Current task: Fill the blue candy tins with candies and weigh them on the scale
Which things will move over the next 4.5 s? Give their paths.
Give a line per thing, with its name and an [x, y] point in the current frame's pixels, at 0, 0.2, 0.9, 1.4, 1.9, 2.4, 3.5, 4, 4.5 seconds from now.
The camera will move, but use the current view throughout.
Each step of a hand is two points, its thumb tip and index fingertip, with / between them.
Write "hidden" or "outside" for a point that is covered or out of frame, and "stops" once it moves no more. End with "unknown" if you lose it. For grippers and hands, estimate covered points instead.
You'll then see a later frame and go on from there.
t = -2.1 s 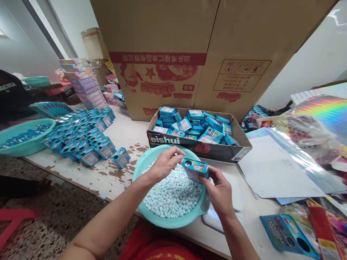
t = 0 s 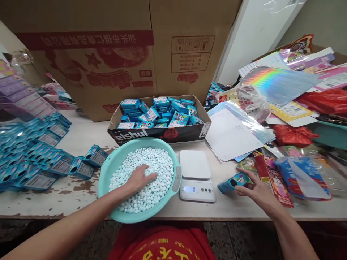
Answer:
blue candy tin: [234, 183] [232, 183] [156, 171] [153, 172] [154, 170] [156, 170] [171, 164] [159, 168] [150, 169]
handful of pale blue candies: hidden hidden [135, 157] [137, 160] [139, 159] [142, 163] [134, 165] [130, 166] [132, 159]
left hand: [155, 172]/[148, 167] [161, 171]/[154, 165] [136, 144]/[136, 144] [140, 143]/[139, 143] [144, 142]/[143, 144] [148, 143]/[146, 145] unknown
right hand: [233, 183]/[234, 168] [232, 186]/[235, 174] [151, 173]/[157, 163] [145, 172]/[152, 163] [147, 172]/[153, 163] [147, 171]/[154, 162] [167, 167]/[174, 157] [154, 169]/[161, 160] [143, 173]/[148, 164]

